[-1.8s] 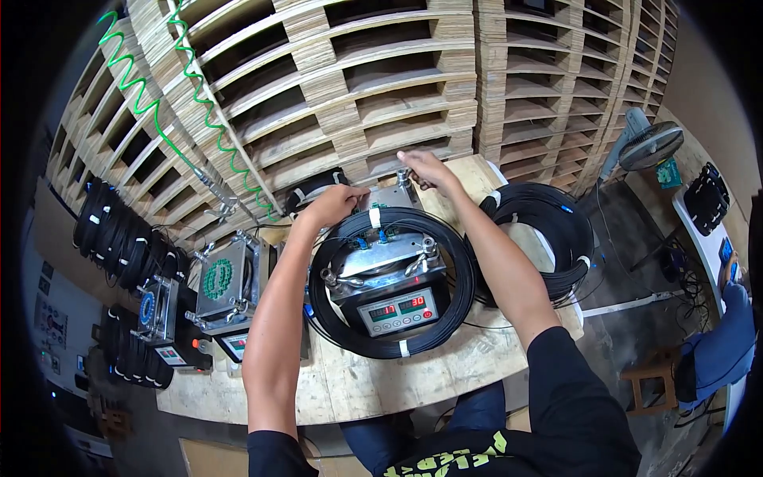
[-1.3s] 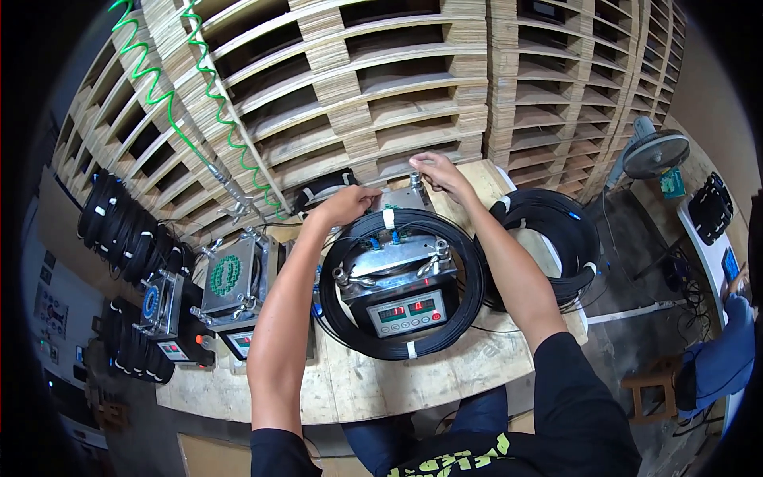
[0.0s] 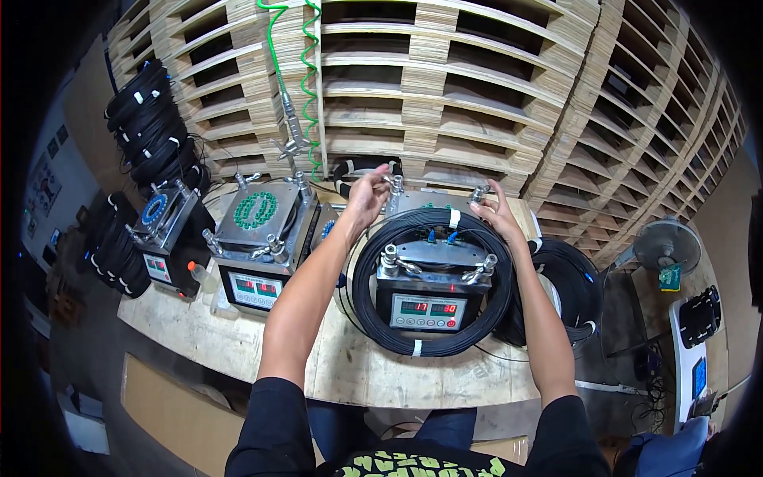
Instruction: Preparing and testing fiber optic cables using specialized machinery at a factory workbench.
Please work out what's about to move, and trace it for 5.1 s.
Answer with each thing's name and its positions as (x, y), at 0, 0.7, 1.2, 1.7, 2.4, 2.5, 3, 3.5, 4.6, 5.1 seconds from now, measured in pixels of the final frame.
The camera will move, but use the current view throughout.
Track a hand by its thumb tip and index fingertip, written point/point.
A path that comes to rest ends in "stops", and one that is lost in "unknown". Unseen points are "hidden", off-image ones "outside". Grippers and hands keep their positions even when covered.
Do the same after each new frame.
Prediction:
left hand: (374, 167)/(383, 172) (387, 168)/(388, 183) (409, 253)/(404, 237) (373, 279)/(382, 272) (375, 267)/(371, 262) (372, 265)/(367, 261) stops
right hand: (469, 206)/(488, 180) (470, 205)/(488, 180) (473, 199)/(487, 175) (468, 199)/(486, 177) (533, 247)/(537, 229) (529, 266)/(533, 251) (469, 285)/(476, 273) (493, 274)/(495, 276) (494, 280)/(503, 270) (444, 319)/(451, 305)

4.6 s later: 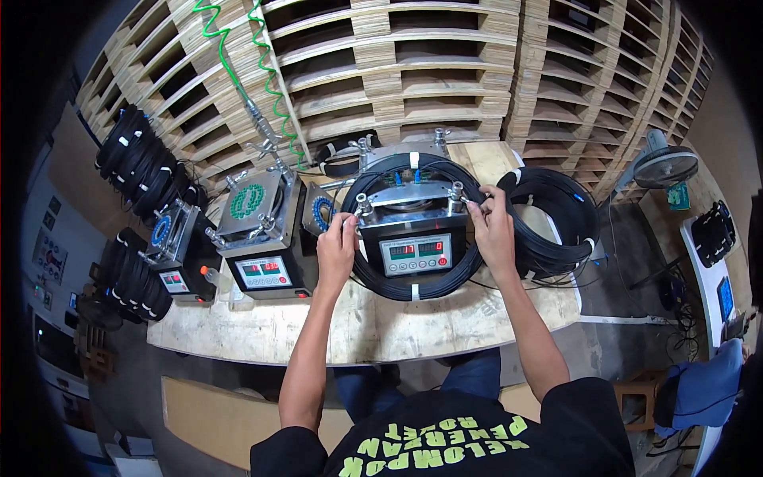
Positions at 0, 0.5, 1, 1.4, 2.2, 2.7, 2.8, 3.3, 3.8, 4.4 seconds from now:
left hand: (352, 218)/(355, 223) (351, 215)/(356, 221) (352, 215)/(356, 218) (320, 231)/(316, 221) (337, 224)/(339, 217) (341, 221)/(339, 213) (340, 220)/(338, 212) (339, 216)/(337, 210) (347, 218)/(343, 219) (350, 219)/(345, 222)
right hand: (472, 208)/(479, 198) (438, 259)/(440, 243) (441, 259)/(432, 249) (498, 214)/(498, 204) (490, 193)/(479, 196) (485, 191)/(478, 186) (486, 192)/(479, 186) (494, 197)/(485, 189) (472, 199)/(480, 193) (468, 204)/(476, 205)

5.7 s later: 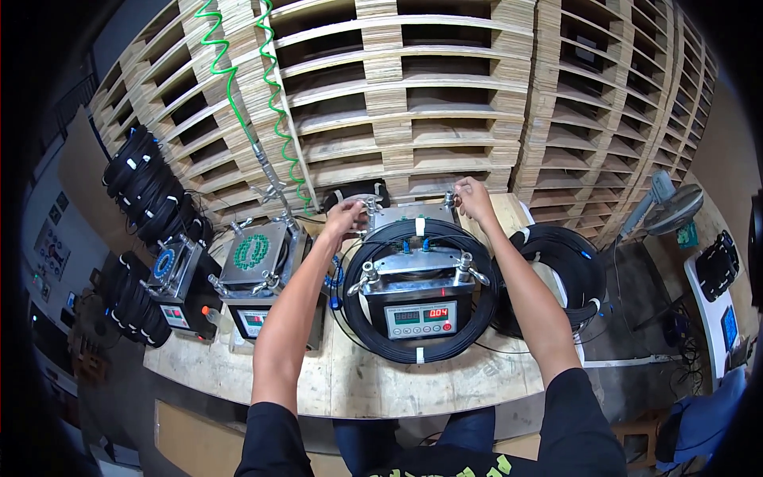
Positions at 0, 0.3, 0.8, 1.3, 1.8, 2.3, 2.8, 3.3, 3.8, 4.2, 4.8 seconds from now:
left hand: (361, 199)/(363, 203) (348, 220)/(366, 228) (341, 227)/(346, 221) (364, 189)/(371, 201) (367, 184)/(374, 197) (371, 205)/(369, 198) (383, 203)/(368, 199) (374, 198)/(361, 192) (378, 199)/(358, 193) (377, 196)/(363, 195) (369, 193)/(362, 196)
right hand: (457, 186)/(457, 187) (475, 204)/(464, 207) (476, 210)/(463, 215) (452, 181)/(441, 193) (456, 183)/(446, 194) (461, 181)/(448, 194) (459, 184)/(448, 197) (458, 184)/(447, 195) (458, 181)/(455, 184) (458, 183)/(455, 186) (462, 180)/(455, 180)

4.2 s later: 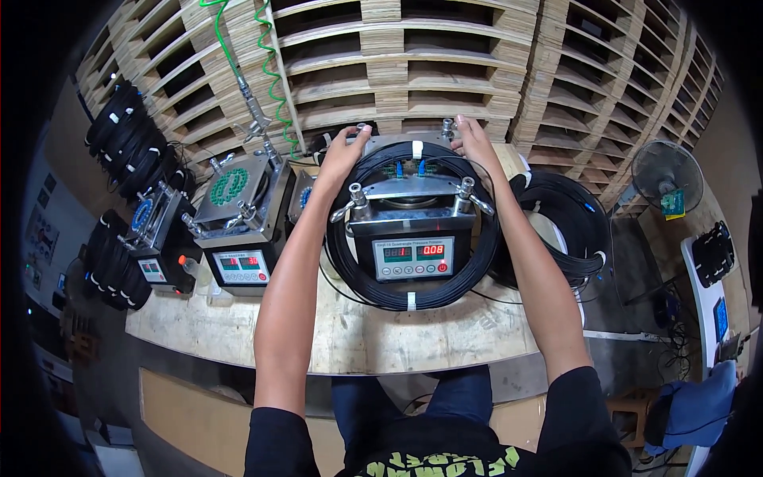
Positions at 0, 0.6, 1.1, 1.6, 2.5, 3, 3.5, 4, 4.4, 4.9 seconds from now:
right hand: (458, 116)/(453, 123) (463, 114)/(454, 117) (458, 116)/(449, 120) (454, 116)/(449, 119) (453, 122)/(452, 121) (449, 125)/(451, 122) (449, 126)/(449, 122) stops

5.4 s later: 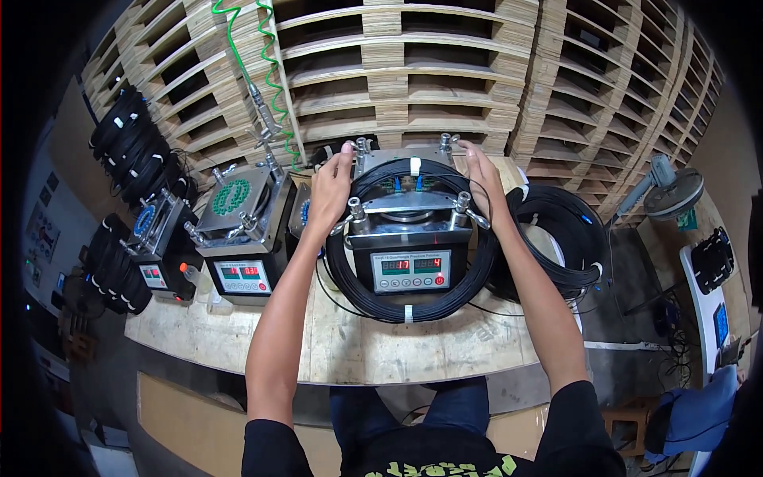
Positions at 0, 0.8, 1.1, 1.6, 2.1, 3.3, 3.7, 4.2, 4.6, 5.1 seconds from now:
black fiber cable coil with blue connectors: (411, 240) (411, 231) stops
left hand: (347, 146)/(349, 159) (355, 134)/(350, 139) (360, 133)/(355, 129) (351, 123)/(352, 129) (359, 135)/(354, 141) (364, 133)/(354, 137) (370, 143)/(356, 136) (382, 138)/(365, 134) (383, 142)/(367, 137) (363, 134)/(349, 138)
right hand: (468, 148)/(461, 143) (459, 134)/(456, 130) (460, 134)/(454, 133) (448, 131)/(447, 134) (435, 137)/(443, 138) (452, 133)/(451, 130) (450, 138)/(448, 134) (447, 137)/(445, 129) (439, 142)/(439, 132) (446, 136)/(447, 130)

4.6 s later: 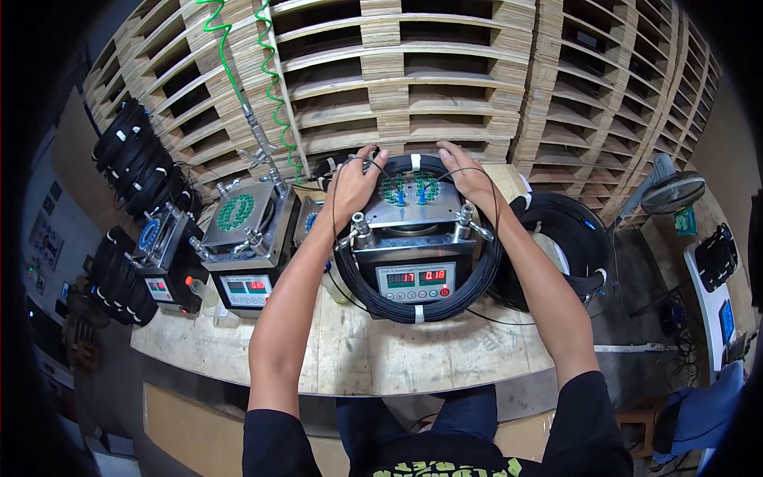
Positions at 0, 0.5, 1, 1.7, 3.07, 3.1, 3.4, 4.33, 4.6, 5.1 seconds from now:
left hand: (386, 155)/(370, 150) (366, 146)/(352, 150) (385, 159)/(364, 148) (362, 146)/(361, 153) (341, 140)/(356, 159) (340, 141)/(355, 160) (344, 144)/(353, 158) (358, 151)/(346, 155) (359, 154)/(354, 159) (362, 150)/(345, 147)
right hand: (442, 153)/(441, 143) (448, 147)/(449, 141) (431, 177)/(440, 147) (436, 181)/(442, 148) (482, 132)/(459, 145) (480, 132)/(458, 144) (471, 136)/(450, 150) (455, 136)/(452, 136) (451, 138)/(449, 141) (457, 140)/(447, 143)

